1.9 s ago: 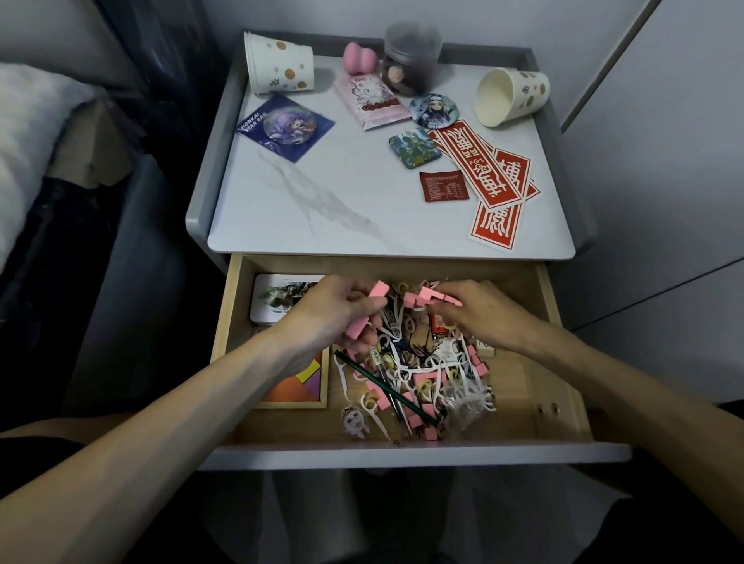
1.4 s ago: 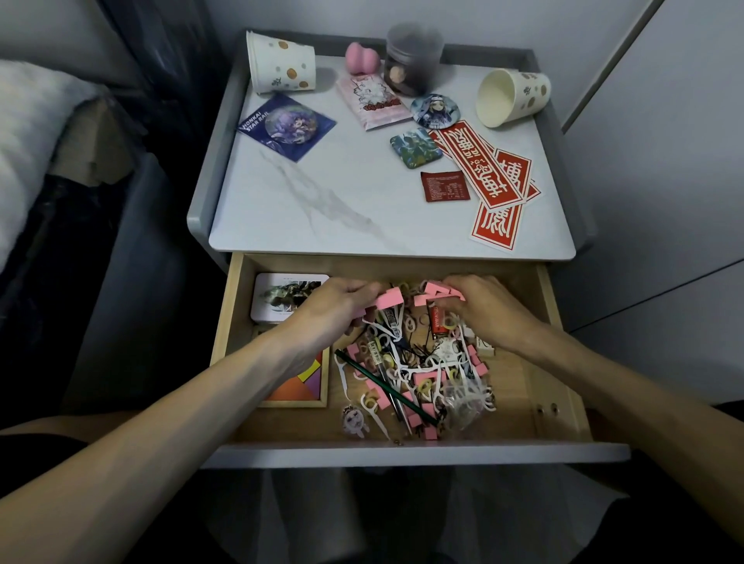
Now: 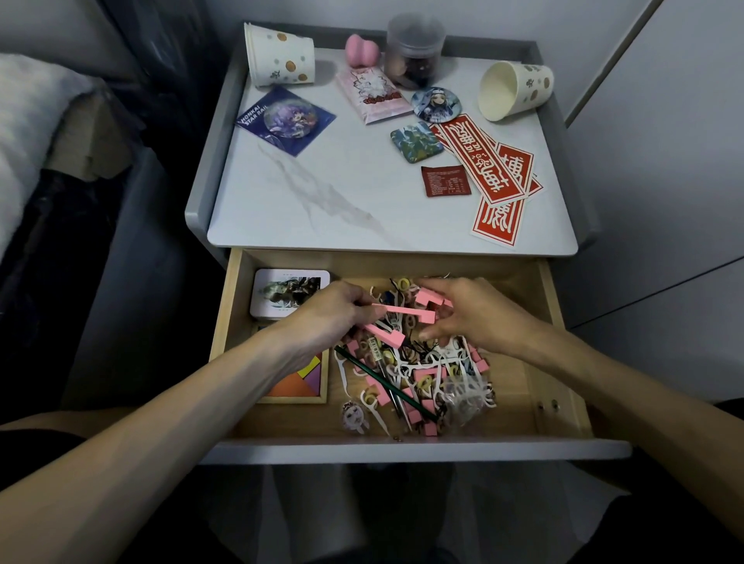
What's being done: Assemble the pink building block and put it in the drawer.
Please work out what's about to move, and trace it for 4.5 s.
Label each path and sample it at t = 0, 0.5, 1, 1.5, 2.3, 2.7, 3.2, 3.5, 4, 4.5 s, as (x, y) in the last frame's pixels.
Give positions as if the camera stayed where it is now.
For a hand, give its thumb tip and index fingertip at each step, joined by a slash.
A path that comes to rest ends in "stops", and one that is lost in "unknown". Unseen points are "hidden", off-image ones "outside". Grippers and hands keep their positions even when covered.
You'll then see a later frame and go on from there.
long pink block frame: (393, 323) (387, 308) (384, 299) (385, 298) (382, 297) (386, 306) (389, 311) (396, 312) stops
long notched pink block piece: (434, 299) (421, 288) (419, 284) (412, 288) (410, 287) (412, 294) (415, 278) (416, 274) (392, 284) (389, 286)
left hand: (381, 309)/(381, 319) (374, 294)/(381, 297) (360, 284)/(370, 289) (369, 283)/(380, 289) (364, 283)/(366, 279) (373, 295)/(364, 290) (373, 300)/(365, 295) (380, 303)/(379, 298) (383, 298)/(387, 293) (382, 300)/(384, 294)
right hand: (418, 336)/(407, 300) (400, 306)/(397, 304) (399, 298)/(396, 300) (390, 303)/(385, 302) (389, 304)/(387, 306) (396, 310)/(393, 315) (400, 278)/(402, 284) (407, 277)/(404, 274) (405, 283)/(393, 266) (398, 285)/(384, 275)

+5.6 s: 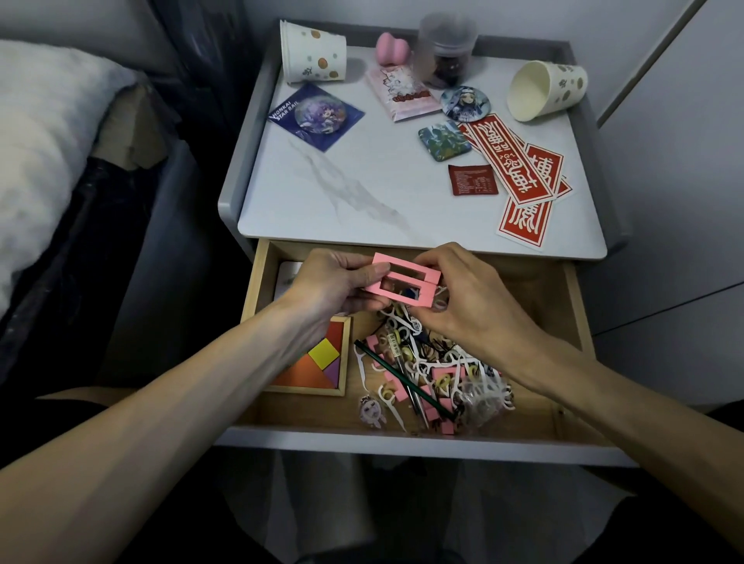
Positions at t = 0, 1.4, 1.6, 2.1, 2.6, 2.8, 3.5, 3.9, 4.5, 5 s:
long pink block frame: (402, 287) (286, 407) (287, 409) stops
long notched pink block piece: (407, 267) (284, 390) (284, 390) (280, 392) (292, 393) stops
small pink block frame: hidden hidden hidden hidden (367, 345) (374, 345) (400, 346) (415, 347) (403, 350) (410, 333)
short notched pink block piece: hidden hidden hidden hidden hidden hidden hidden (479, 335) (496, 322) hidden
left hand: (383, 271)/(389, 273) (284, 280)/(261, 257) (286, 284)/(262, 262) (284, 285)/(262, 259) (325, 295)/(330, 286) (350, 323)/(378, 319) (395, 353)/(403, 334) (406, 346)/(406, 305) (392, 362)/(411, 354) (404, 341)/(398, 344)
right hand: (410, 310)/(413, 259) (315, 388)/(295, 378) (315, 391)/(287, 380) (306, 394)/(281, 381) (470, 337)/(460, 334) (490, 358)/(473, 338) (499, 338)/(479, 305) (474, 324)/(468, 302) (480, 328)/(476, 311) (445, 372)/(436, 358)

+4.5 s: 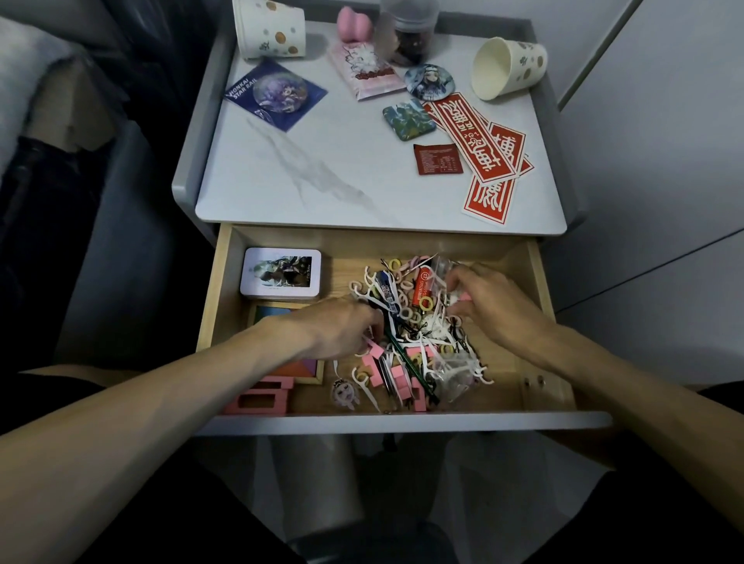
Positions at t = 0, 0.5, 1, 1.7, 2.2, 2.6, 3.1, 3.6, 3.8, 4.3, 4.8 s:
small pink block frame: (374, 331) (380, 314) (373, 308) (375, 301) (376, 292) (381, 291) (376, 278) (370, 265) (371, 263) (368, 269) (367, 281)
short notched pink block piece: (463, 299) hidden hidden (443, 296) (446, 283) (422, 268) (428, 251) (416, 262) (415, 262) (422, 268) (397, 259)
left hand: (364, 344)/(383, 336) (374, 323)/(369, 325) (372, 325)/(362, 314) (370, 319)/(369, 309) (374, 313)/(377, 297) (384, 308)/(387, 298) (377, 291)/(377, 278) (362, 270)/(366, 255) (358, 263)/(365, 248) (358, 269)/(362, 256) (357, 280)/(360, 270)
right hand: (449, 307)/(444, 290) (417, 352)/(408, 338) (413, 346)/(412, 333) (426, 310)/(424, 285) (414, 283)/(422, 298) (396, 272)/(386, 279) (387, 265)/(374, 249) (378, 260)/(371, 241) (376, 259)/(368, 242) (397, 233)/(385, 257) (392, 246)/(382, 250)

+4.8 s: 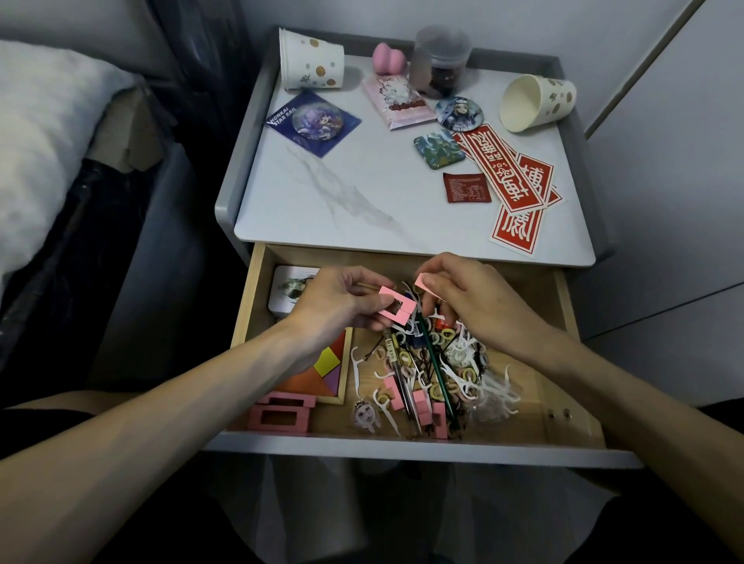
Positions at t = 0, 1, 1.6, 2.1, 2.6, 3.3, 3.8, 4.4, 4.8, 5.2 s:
small pink block frame: (396, 306) (404, 313) (394, 307) (390, 306) (350, 376) (329, 415) stops
short notched pink block piece: (427, 285) (408, 291) (401, 289) (398, 288) (367, 375) (328, 398) stops
left hand: (386, 304)/(389, 294) (396, 309)/(402, 298) (386, 301)/(390, 298) (381, 296)/(385, 294) (263, 257)/(243, 251) (264, 284)/(256, 256) (265, 284)/(258, 258) (264, 286)/(259, 259) stops
right hand: (422, 273)/(411, 276) (395, 299)/(405, 289) (386, 321)/(392, 281) (386, 323)/(390, 268) (364, 398)/(353, 364) (345, 411)/(326, 392) (352, 406)/(313, 390) (346, 374)/(335, 351) (351, 367)/(331, 348) (350, 408)/(315, 379)

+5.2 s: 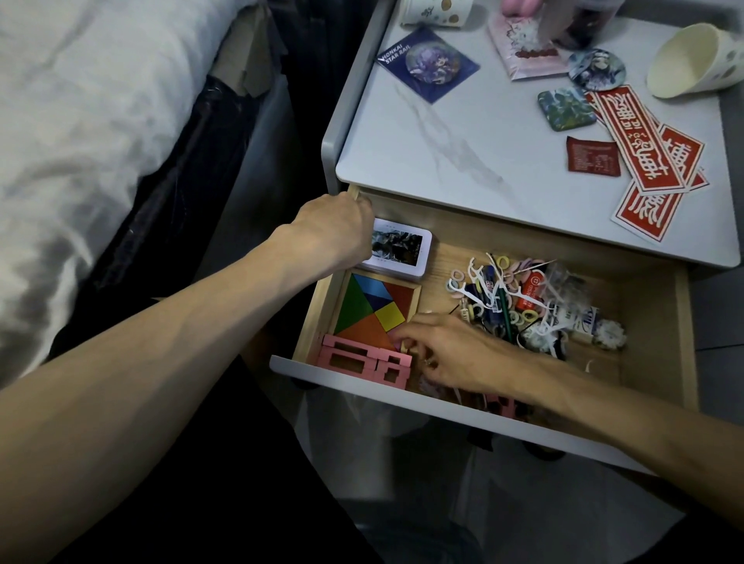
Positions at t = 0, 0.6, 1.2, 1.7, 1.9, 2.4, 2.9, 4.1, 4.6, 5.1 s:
small pink block frame: (463, 363) (463, 363) (463, 363) (463, 363) (466, 368) (495, 351) (500, 318) (493, 310) (503, 313) (501, 289)
short notched pink block piece: (509, 401) (509, 401) (509, 401) (509, 401) (509, 401) (532, 370) (513, 369) (513, 346) (531, 296) (552, 288)
left hand: (357, 236)/(355, 207) (355, 232)/(355, 208) (373, 222)/(369, 222) (467, 343)/(476, 344) (462, 343)/(472, 351) (484, 340)/(489, 340) (495, 308)/(501, 308) (494, 297)/(493, 302) (514, 297)/(508, 305) (504, 275)/(505, 286)
right hand: (418, 368)/(387, 333) (414, 362)/(378, 340) (462, 347)/(447, 328) (517, 383)/(479, 380) (511, 384)/(480, 381) (529, 373)/(521, 359) (511, 375)/(491, 334) (503, 349)/(497, 339) (505, 299)/(498, 292) (509, 298)/(505, 280)

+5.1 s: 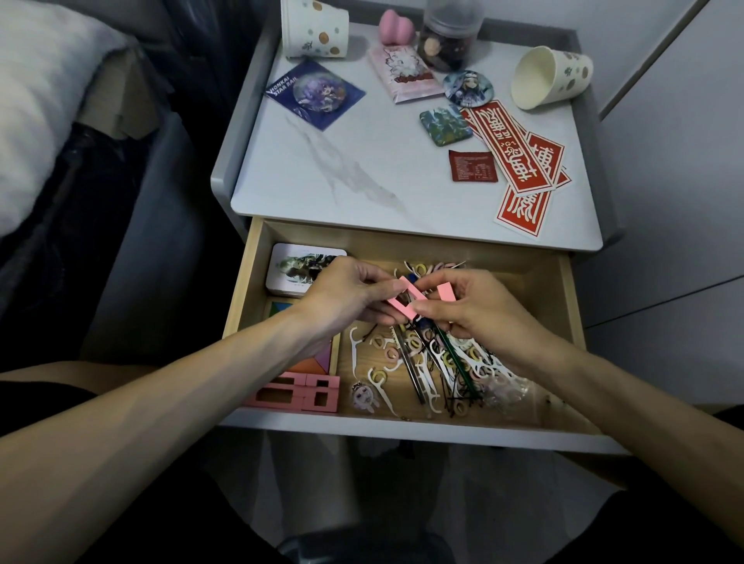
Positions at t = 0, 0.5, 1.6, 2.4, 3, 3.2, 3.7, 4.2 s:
short notched pink block piece: (446, 292) (442, 291) (448, 283) (440, 278) (413, 284) (412, 282) (406, 280) (405, 272)
left hand: (403, 286)/(408, 295) (397, 285)/(401, 283) (396, 288)/(396, 283) (401, 303)/(402, 295) (402, 300)/(406, 289) (404, 299)/(409, 287) (405, 296)/(407, 286) (396, 287)/(399, 280)
right hand: (412, 307)/(409, 290) (414, 299)/(408, 288) (425, 278)/(431, 277) (421, 283)/(426, 276) (409, 290)/(415, 272) (408, 287)/(414, 276) (416, 279)/(411, 270) (397, 313)/(400, 255)

